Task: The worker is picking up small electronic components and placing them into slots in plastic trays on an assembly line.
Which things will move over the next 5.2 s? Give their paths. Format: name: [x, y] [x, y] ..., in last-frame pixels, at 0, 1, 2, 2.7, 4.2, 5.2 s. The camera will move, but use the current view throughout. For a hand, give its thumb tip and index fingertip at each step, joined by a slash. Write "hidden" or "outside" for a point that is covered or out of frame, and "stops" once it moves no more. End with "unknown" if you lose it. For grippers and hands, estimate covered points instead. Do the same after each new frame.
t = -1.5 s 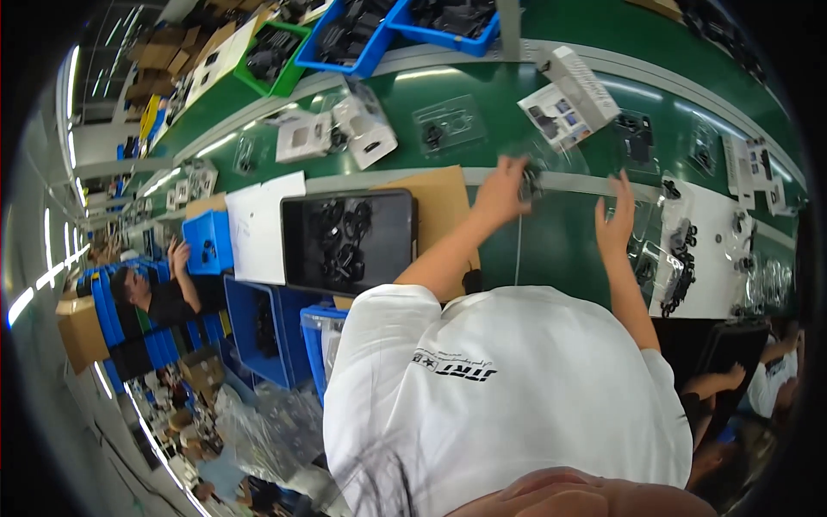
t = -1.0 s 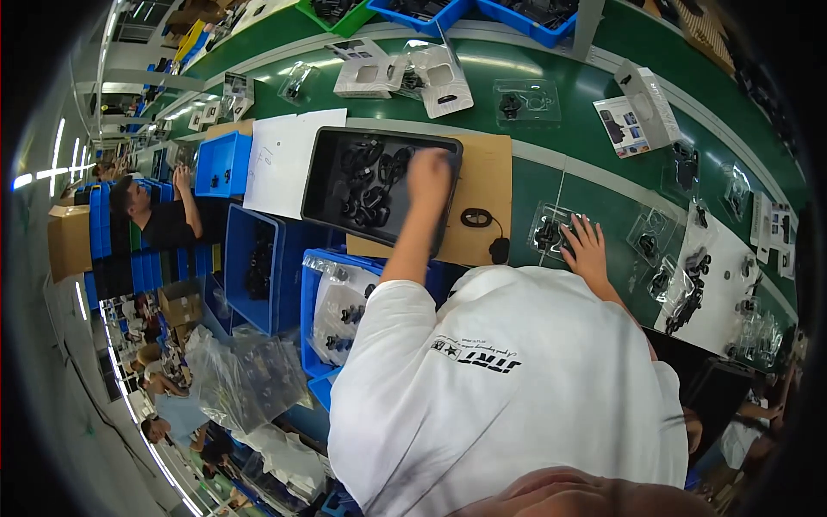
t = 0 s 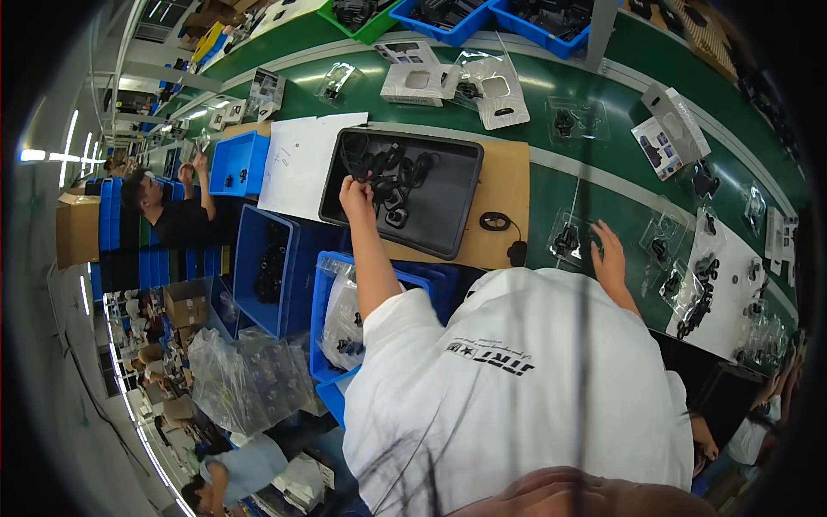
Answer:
black device with coiled cable: [360, 169] [605, 207] [607, 211] [600, 191] [624, 200] [582, 513]
left hand: [362, 180]/[362, 174] [592, 204]/[594, 192] [584, 200]/[590, 181] [591, 184]/[601, 188] [619, 224]/[612, 230] [657, 376]/[660, 376]
right hand: [593, 245]/[592, 225] [620, 210]/[612, 199] [639, 204]/[625, 192] [656, 197]/[654, 188] [625, 208]/[619, 188] [580, 509]/[583, 516]

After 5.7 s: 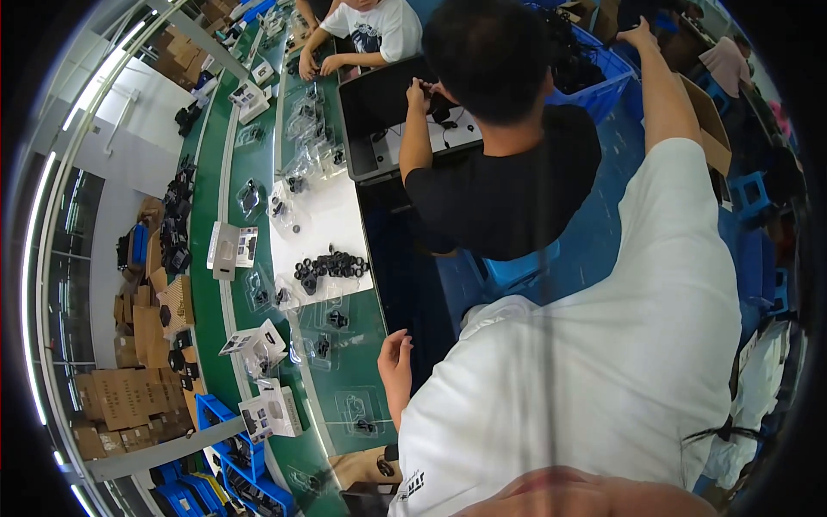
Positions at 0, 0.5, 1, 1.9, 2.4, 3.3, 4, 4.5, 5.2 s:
black device with coiled cable: hidden hidden hidden outside [328, 442] [342, 421] [352, 427] hidden hidden
left hand: [408, 342]/[406, 333] [411, 364]/[408, 355] [355, 501]/[351, 498] outside [327, 454]/[334, 445] [345, 435]/[334, 431] [351, 429]/[344, 426] [365, 421]/[354, 420] [371, 417]/[357, 412]
right hand: [616, 35]/[640, 19] [543, 224]/[541, 203] [389, 358]/[379, 361] [348, 452]/[345, 455] [331, 444]/[323, 441] [344, 411]/[337, 409] [353, 420]/[339, 423] [384, 406]/[375, 415] [377, 395]/[366, 407]

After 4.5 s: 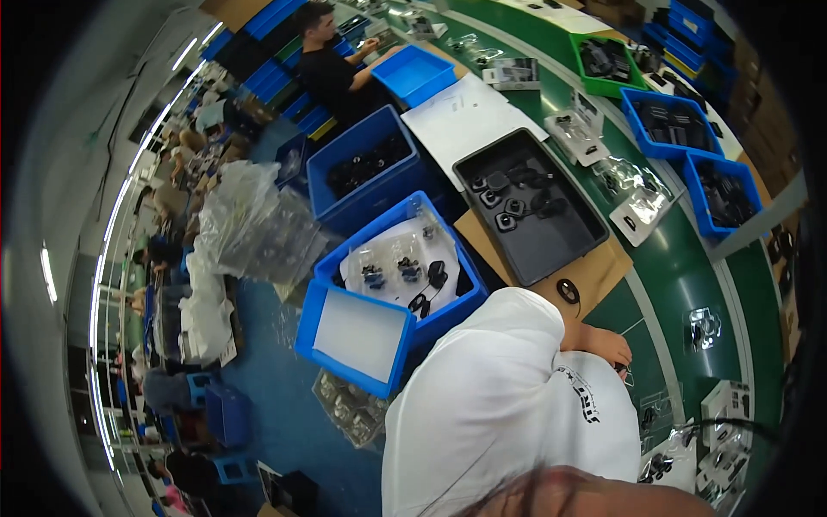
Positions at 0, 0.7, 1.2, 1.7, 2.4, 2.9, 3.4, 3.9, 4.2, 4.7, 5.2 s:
left hand: [614, 368]/[626, 365] [609, 374]/[623, 375] [606, 368]/[636, 355] [621, 360]/[634, 358] [631, 357]/[634, 354] [626, 368]/[627, 363] [622, 365]/[626, 360] [624, 363]/[628, 361] [617, 356]/[619, 356] [632, 343]/[633, 343] [627, 350]/[631, 348]
right hand: [595, 366]/[603, 351] [604, 378]/[615, 361] [605, 375]/[613, 362] [627, 376]/[634, 370] [633, 376]/[635, 372] [625, 378]/[625, 375] [622, 374]/[623, 374] [624, 369]/[628, 367] [620, 370]/[624, 368] [630, 365]/[631, 360] [631, 366]/[631, 364]

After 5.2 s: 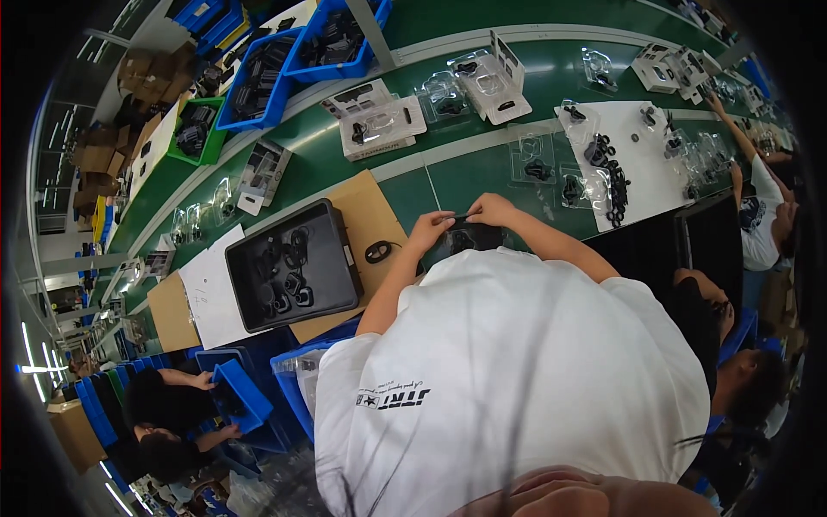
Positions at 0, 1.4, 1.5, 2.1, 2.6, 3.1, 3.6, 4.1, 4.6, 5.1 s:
black device with coiled cable: [469, 231] [359, 149] stops
clear plastic blister tray: hidden hidden hidden [245, 179] [245, 179] [245, 179] [282, 181] [275, 169] [458, 222] [457, 220]
clear plastic blister tray: [373, 128] [404, 125] [410, 126] [516, 177] [528, 172] stops
left hand: [450, 225]/[451, 217] [326, 177]/[319, 175] [326, 183]/[321, 179] [338, 204]/[341, 194] [344, 212]/[349, 202] [310, 202]/[310, 195] [304, 197]/[294, 194] [288, 191]/[277, 198] [390, 259]/[386, 245] [273, 283]/[272, 282]
right hand: [470, 222]/[470, 218] [427, 137]/[418, 122] [426, 135]/[418, 122] [534, 177]/[538, 162] [585, 223]/[578, 207] [515, 222]/[501, 209] [482, 253]/[470, 249] [458, 243]/[444, 234] [441, 258]/[425, 241] [447, 259]/[432, 242]

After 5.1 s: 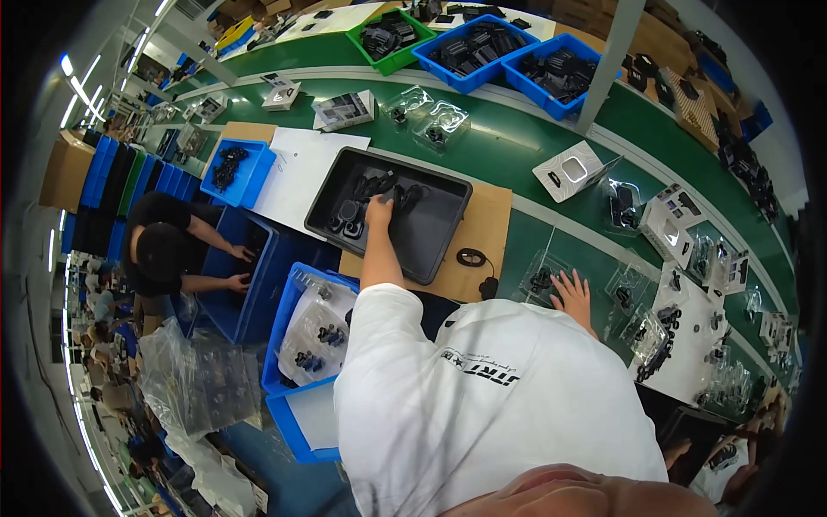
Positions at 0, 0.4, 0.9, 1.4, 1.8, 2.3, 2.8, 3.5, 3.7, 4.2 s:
black device with coiled cable: [385, 193] [376, 182] [434, 175] [472, 154] [569, 211] [585, 255] [589, 260] [595, 279] [595, 277] [600, 284]
black device with coiled cable: [410, 199] [410, 199] [461, 207] [450, 237] stops
left hand: [388, 200]/[384, 199] [382, 190]/[376, 195] [425, 164]/[426, 165] [464, 145]/[475, 134] [565, 182]/[578, 177] [585, 243]/[591, 231] [574, 247]/[575, 237] [574, 277]/[582, 262] [585, 273]/[589, 261] [597, 271]/[606, 261]
right hand: [552, 297]/[554, 276] [554, 289]/[554, 270] [563, 259]/[561, 238] [562, 270]/[564, 249] [580, 261]/[584, 238] [591, 284]/[591, 273] [610, 288]/[609, 275] [620, 292]/[620, 279] [615, 296]/[613, 282] [601, 308]/[601, 290]

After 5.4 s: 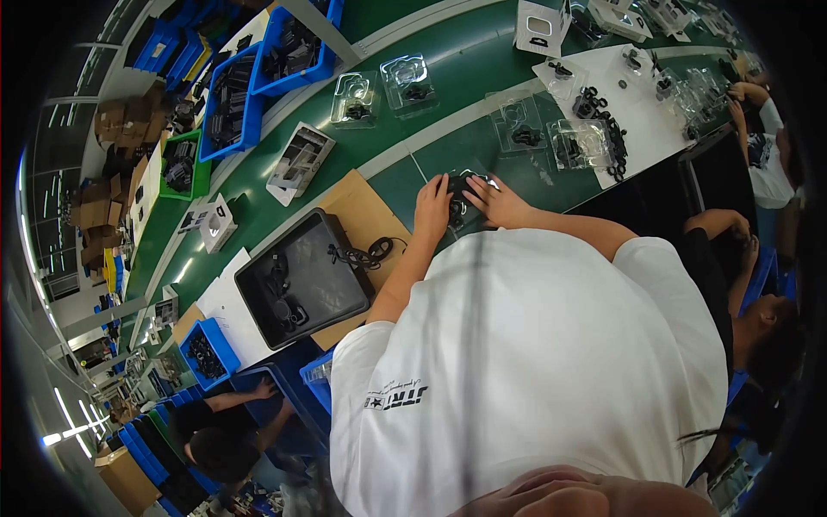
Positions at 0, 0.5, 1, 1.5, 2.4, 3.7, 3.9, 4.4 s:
black device with coiled cable: [463, 189] [454, 194] [453, 193] [461, 190] [475, 184] [444, 227] [451, 228] [450, 222]
left hand: [450, 196]/[447, 176] [437, 196]/[432, 179] [440, 202]/[430, 196] [445, 187]/[442, 181] [465, 189]/[459, 164] [434, 236]/[428, 212] [436, 233]/[433, 208] [432, 225]/[435, 211]

